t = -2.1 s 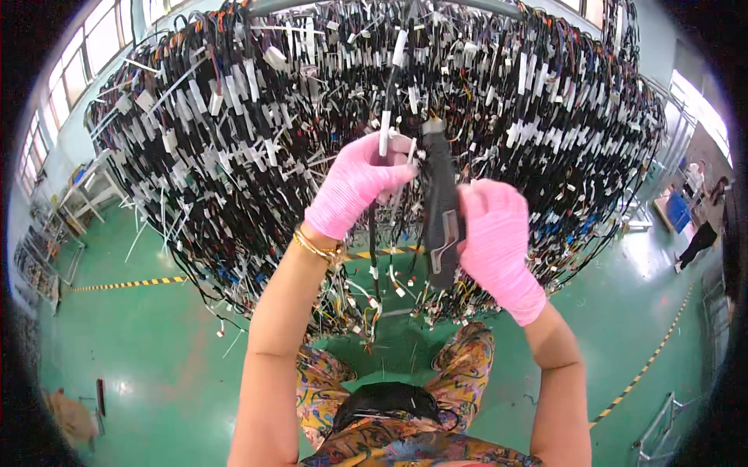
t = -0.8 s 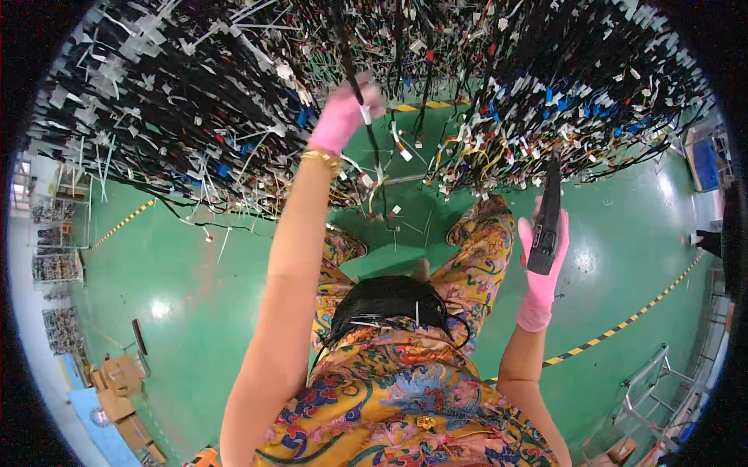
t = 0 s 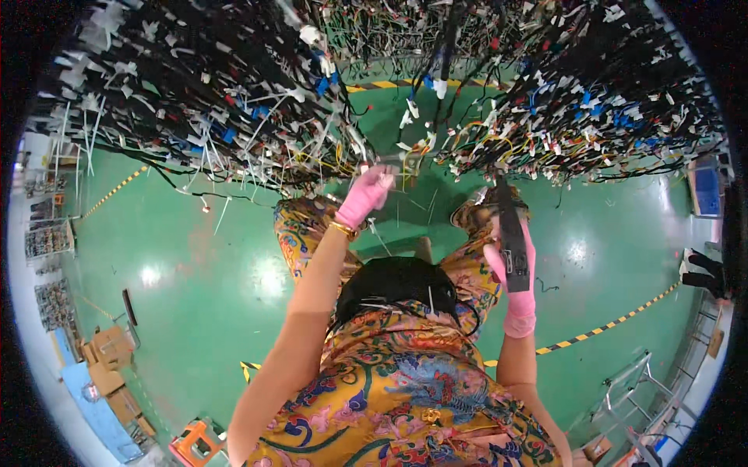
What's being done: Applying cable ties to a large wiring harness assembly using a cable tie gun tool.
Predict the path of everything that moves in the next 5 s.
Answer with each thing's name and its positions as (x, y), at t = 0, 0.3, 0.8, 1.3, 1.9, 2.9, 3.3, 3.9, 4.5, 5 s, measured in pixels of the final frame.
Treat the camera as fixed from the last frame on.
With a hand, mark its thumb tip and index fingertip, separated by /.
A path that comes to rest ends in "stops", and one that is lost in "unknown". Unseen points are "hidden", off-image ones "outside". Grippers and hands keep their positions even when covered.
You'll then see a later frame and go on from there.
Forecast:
black cable tie gun: (511, 237) (479, 238) (447, 233) (446, 235) (436, 252) (453, 227) (453, 251) (420, 224) (432, 205) (461, 219)
black wiring harness: (441, 82) (430, 95) (422, 90) (425, 92) (435, 92) (432, 93) (428, 106) (396, 103) (404, 95) (416, 69)
left hand: (390, 177)/(393, 180) (361, 189)/(364, 200) (353, 184)/(362, 225) (356, 182)/(367, 223) (365, 185)/(371, 213) (367, 209)/(385, 221) (357, 232)/(359, 246) (360, 161)/(368, 177) (393, 216)/(391, 208) (358, 165)/(353, 173)
right hand: (484, 249)/(498, 223) (456, 257)/(462, 222) (438, 269)/(432, 219) (437, 275)/(423, 225) (415, 274)/(415, 254) (453, 239)/(461, 206) (431, 267)/(440, 227) (401, 256)/(389, 238) (412, 225)/(389, 231) (433, 239)/(421, 229)

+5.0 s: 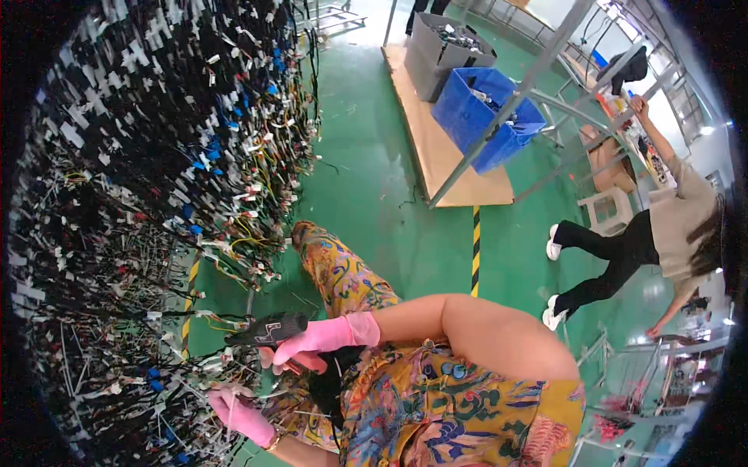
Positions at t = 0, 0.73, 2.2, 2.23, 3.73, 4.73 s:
black cable tie gun: (269, 330) (301, 321) (317, 329) (318, 329) (313, 336) (321, 279)
black wiring harness: (158, 315) hidden (175, 300) (175, 301) (184, 302) hidden
left hand: (221, 386)/(228, 390) (212, 375)/(221, 378) (256, 351)/(254, 358) (256, 351)/(253, 357) (262, 347)/(264, 354) (323, 395)/(314, 388)
right hand: (276, 362)/(272, 364) (312, 354)/(297, 348) (337, 340)/(307, 333) (336, 340)/(306, 333) (328, 324)/(294, 321) (328, 301)/(311, 271)

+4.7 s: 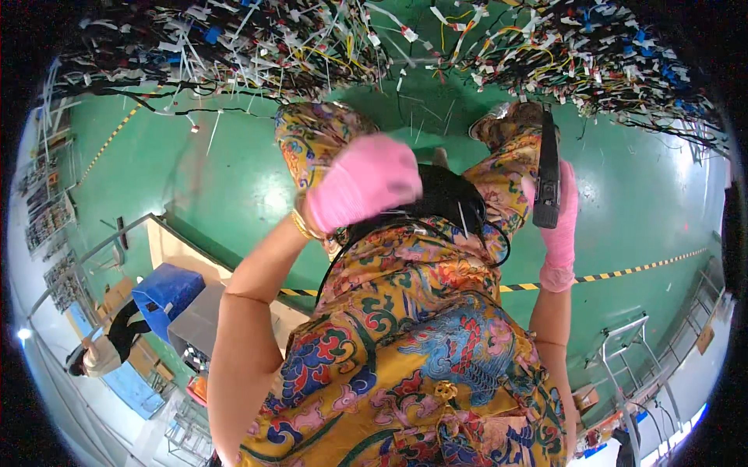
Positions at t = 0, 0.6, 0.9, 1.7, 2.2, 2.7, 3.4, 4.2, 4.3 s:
black cable tie gun: (547, 173) (536, 178) (536, 181) (543, 180) (473, 185) (525, 177) (500, 152) (493, 133) (498, 133)
left hand: (404, 192)/(415, 181) (405, 210)/(415, 195) (404, 202)/(405, 194) (479, 186)/(487, 181) (390, 186)/(394, 156) (395, 160)/(417, 122) (356, 195)/(368, 164) (501, 166)/(483, 135) (505, 168)/(490, 140)
right hand: (524, 182)/(552, 158) (512, 188)/(536, 164) (510, 190)/(535, 166) (516, 189)/(539, 166) (477, 196)/(483, 183) (527, 175)/(523, 161) (514, 167)/(523, 134) (493, 166)/(517, 147) (495, 166)/(523, 146)

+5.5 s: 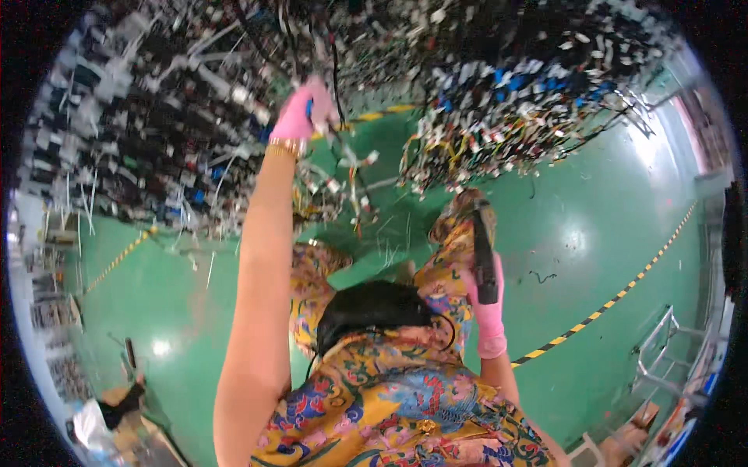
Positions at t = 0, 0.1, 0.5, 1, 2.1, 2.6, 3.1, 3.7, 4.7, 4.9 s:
black cable tie gun: (484, 257) (479, 259) (481, 249) (483, 250) (485, 242) (465, 235) (490, 213) (528, 20) hidden hidden
black wiring harness: (306, 82) (329, 87) (321, 21) outside hidden hidden hidden hidden hidden hidden
black wiring harness: hidden hidden hidden hidden hidden (203, 29) outside outside outside outside
left hand: (319, 84)/(323, 96) (345, 127)/(350, 114) outside unknown
right hand: (465, 271)/(478, 250) (464, 271)/(479, 249) (458, 267)/(474, 249) (462, 262)/(480, 244) (460, 263)/(463, 258) (440, 261)/(440, 240) (465, 248)/(466, 216) (453, 64)/outside unknown

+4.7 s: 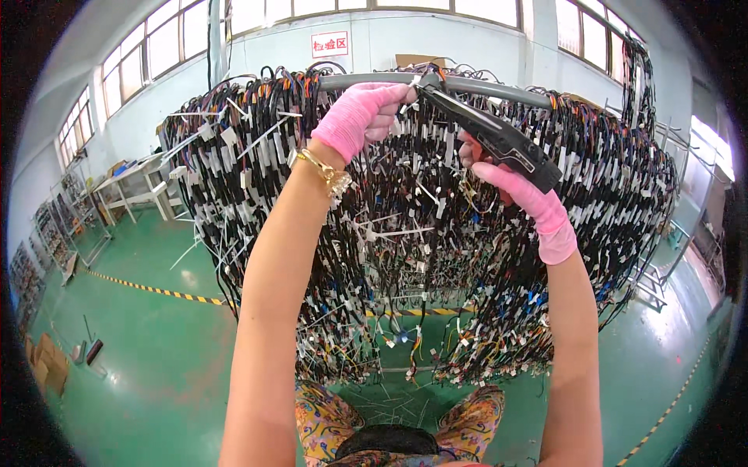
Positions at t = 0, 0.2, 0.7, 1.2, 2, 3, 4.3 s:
black cable tie gun: (497, 137) (491, 139) (490, 154) (474, 172) (449, 201) (455, 309) (421, 328)
black wiring harness: (439, 204) (440, 206) (438, 214) (431, 224) (419, 240) (378, 252) (389, 261)
left hand: (401, 85)/(410, 100) (406, 88)/(413, 103) (417, 89)/(416, 104) (419, 101)/(420, 101) (438, 152)/(430, 152) (364, 274)/(370, 267) (405, 301)/(397, 301)
right hand: (475, 167)/(465, 131) (471, 168)/(462, 132) (473, 181)/(471, 154) (478, 169)/(473, 141) (475, 226)/(475, 183) (447, 332)/(437, 299) (444, 344)/(438, 308)

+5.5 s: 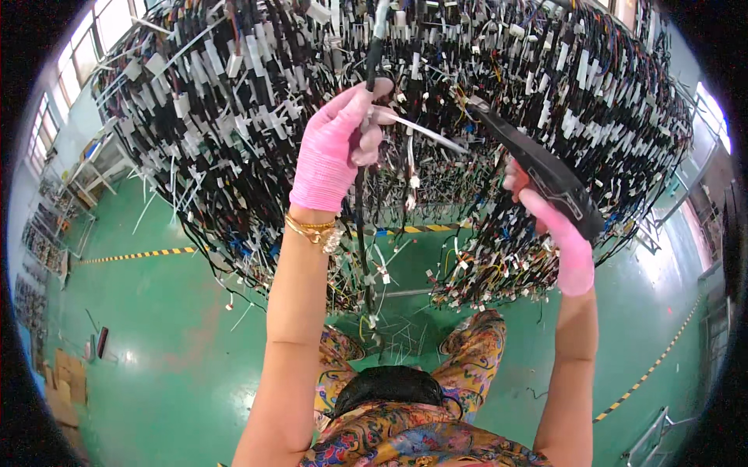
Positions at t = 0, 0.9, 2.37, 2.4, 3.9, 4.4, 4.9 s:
black cable tie gun: (543, 173) (499, 138) (436, 207) (438, 207) (451, 311) (436, 331) (437, 331)
black wiring harness: (363, 146) (350, 147) (397, 170) (397, 173) (386, 230) (391, 228) (379, 218)
left hand: (358, 89)/(386, 86) (343, 80)/(390, 86) (419, 162)/(415, 167) (416, 162)/(415, 168) (366, 292)/(377, 298) (369, 294)/(377, 302) (362, 284)/(369, 287)
right hand: (520, 198)/(515, 161) (497, 181)/(472, 127) (471, 225)/(458, 180) (472, 226)/(460, 181) (446, 330)/(440, 299) (441, 337)/(427, 311) (440, 341)/(434, 321)

